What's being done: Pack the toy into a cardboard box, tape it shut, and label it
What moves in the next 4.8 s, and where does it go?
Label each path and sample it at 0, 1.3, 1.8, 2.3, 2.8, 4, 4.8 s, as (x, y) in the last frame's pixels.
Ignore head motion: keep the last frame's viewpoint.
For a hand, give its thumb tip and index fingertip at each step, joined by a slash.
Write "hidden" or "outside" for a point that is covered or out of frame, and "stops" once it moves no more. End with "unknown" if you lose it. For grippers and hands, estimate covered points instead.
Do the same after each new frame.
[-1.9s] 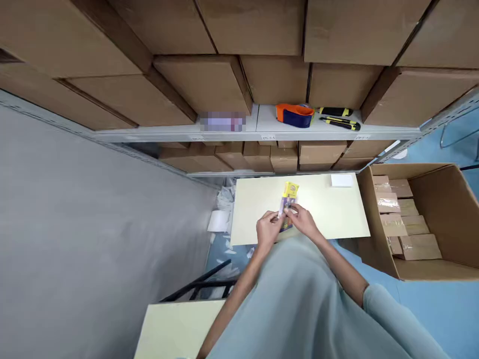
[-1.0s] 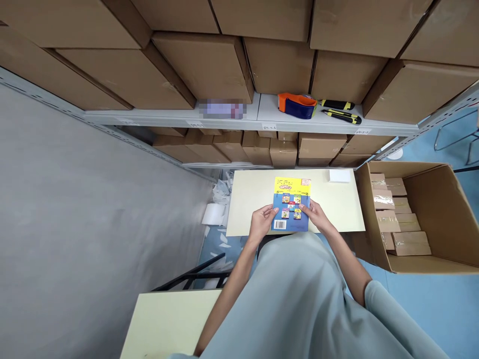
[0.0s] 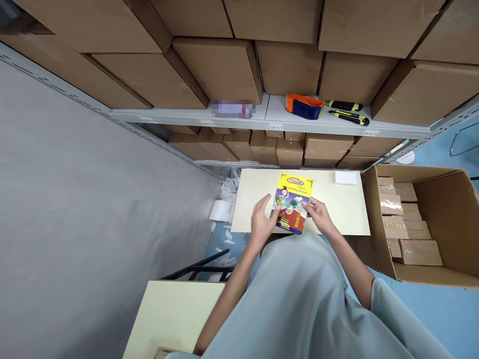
yellow and blue picture book: (292, 203) (292, 202) (271, 195) (266, 186) (254, 188) (243, 184) (252, 184)
left hand: (282, 206)/(275, 196) (274, 203)/(273, 200) (261, 195)/(259, 192) (259, 194)/(261, 189) (232, 189)/(236, 191) (234, 193)/(239, 187) (241, 187)/(242, 184)
right hand: (302, 202)/(296, 199) (303, 204)/(298, 200) (286, 192)/(289, 187) (260, 182)/(263, 183) (243, 187)/(246, 184) (233, 181)/(242, 187) (251, 182)/(257, 179)

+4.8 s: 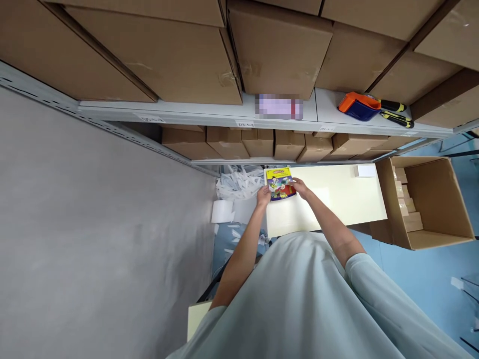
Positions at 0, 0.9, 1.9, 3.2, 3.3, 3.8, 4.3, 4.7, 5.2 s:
white foam wrapping sheet: (288, 206) (300, 207) (366, 191) (343, 203) (338, 203) (316, 202) (311, 200) (309, 199) (315, 200)
left hand: (274, 189)/(273, 185) (268, 216)/(268, 216) (315, 206)/(312, 208) (292, 212)/(293, 211) (285, 213)/(286, 212) (267, 216)/(267, 213) (265, 216)/(267, 215) (267, 222)/(269, 221) (270, 219)/(271, 219)
right hand: (287, 183)/(289, 178) (327, 209)/(329, 209) (379, 197)/(380, 199) (331, 198)/(328, 198) (320, 198)/(317, 198) (300, 202)/(298, 200) (297, 195)/(296, 195) (298, 192)/(298, 188) (307, 188)/(307, 183)

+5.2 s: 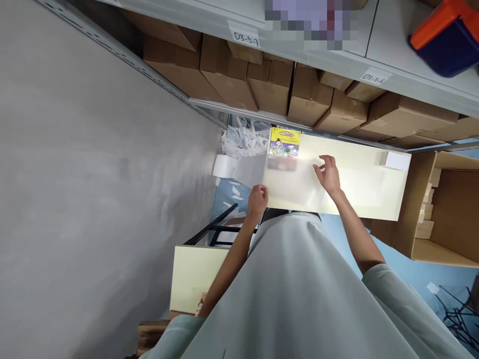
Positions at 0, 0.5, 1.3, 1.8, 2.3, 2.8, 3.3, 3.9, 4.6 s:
yellow and blue picture book: (284, 149) (284, 149) (284, 149) (284, 149) (283, 149) (285, 148) (325, 134) (370, 194) (372, 189)
white foam wrapping sheet: (322, 182) (327, 185) (343, 185) (333, 186) stops
left hand: (265, 189)/(266, 189) (298, 187)/(295, 182) (317, 185)/(318, 185) (308, 182)/(309, 181) (273, 157)/(271, 152) (275, 146)/(275, 146) (324, 142)/(319, 138) (373, 192)/(363, 193) (365, 188)/(363, 189)
right hand: (316, 165)/(318, 159) (368, 193)/(370, 192) (390, 196)/(387, 197) (363, 186)/(361, 184) (292, 171)/(289, 168) (292, 172)/(288, 170) (324, 183)/(323, 183) (389, 197)/(383, 196) (391, 193)/(387, 193)

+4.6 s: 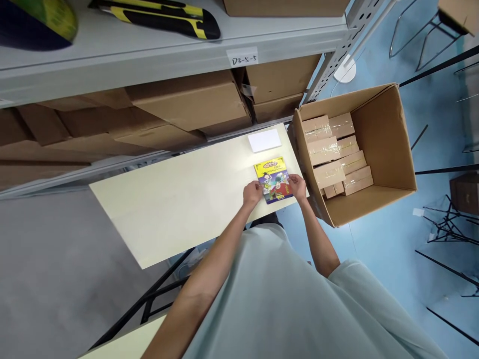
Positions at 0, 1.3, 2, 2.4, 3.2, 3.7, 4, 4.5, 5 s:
yellow and blue picture book: (274, 179) (265, 183) (248, 190) (248, 192) (242, 198) (226, 202) (227, 202) (230, 203) (252, 194)
white foam wrapping sheet: (217, 204) (219, 202) (221, 203) (223, 203) (223, 206) (218, 206) (217, 205) (221, 207) (243, 196)
left hand: (262, 185)/(262, 186) (266, 194)/(270, 191) (229, 194)/(233, 195) (233, 200)/(233, 192) (236, 203)/(239, 198) (211, 210)/(214, 208) (210, 213)/(213, 209) (218, 213)/(219, 207) (246, 204)/(249, 197)
right hand: (287, 177)/(287, 177) (270, 191)/(270, 184) (260, 191)/(263, 186) (260, 189)/(263, 186) (241, 202)/(247, 201) (238, 206)/(243, 201) (238, 200)/(243, 201) (238, 205)/(244, 206) (258, 200)/(259, 195)

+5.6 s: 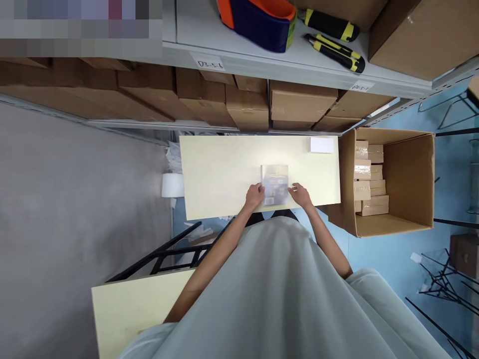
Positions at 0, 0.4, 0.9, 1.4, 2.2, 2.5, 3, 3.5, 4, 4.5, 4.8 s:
slim black and yellow utility knife: (337, 53) (337, 53) (337, 53) (326, 51) (307, 135) (286, 192) (265, 190) (262, 176) (262, 182) (263, 200) (264, 209)
left hand: (262, 188)/(265, 190) (262, 191)/(263, 190) (272, 145)/(277, 139) (312, 82)/(322, 70) (306, 150)/(303, 147) (290, 190)/(284, 197) (251, 184)/(254, 187) (253, 169)/(251, 172) stops
right hand: (289, 188)/(290, 186) (282, 189)/(282, 186) (301, 144)/(299, 136) (339, 68)/(335, 56) (318, 147)/(318, 140) (292, 200)/(293, 192) (264, 196)/(266, 185) (259, 183)/(261, 170) (261, 190)/(260, 177) (263, 210)/(261, 196) (265, 220)/(263, 206)

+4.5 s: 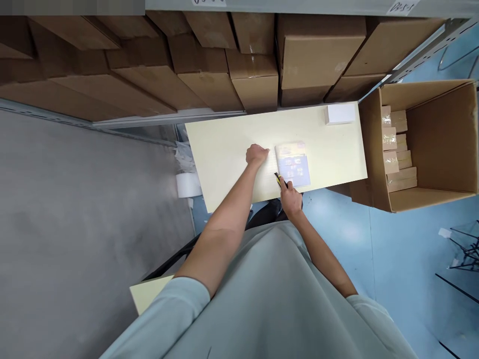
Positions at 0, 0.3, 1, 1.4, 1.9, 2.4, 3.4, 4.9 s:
white foam wrapping sheet: (287, 166) (287, 165) (288, 167) (297, 171) (297, 171) (297, 171) (294, 162) (285, 166)
slim black and yellow utility knife: (281, 182) (283, 193) (293, 199) (319, 146) outside outside outside outside
left hand: (268, 152)/(265, 153) (268, 151)/(265, 153) (270, 158)/(269, 157) (305, 128)/(311, 118) outside (312, 51)/(319, 29) (287, 170)/(283, 166) (282, 162)/(277, 167)
right hand: (284, 191)/(280, 177) (288, 202)/(283, 188) (297, 208)/(292, 194) (327, 156)/(328, 137) outside outside (309, 165)/(308, 162) (298, 170)/(295, 166)

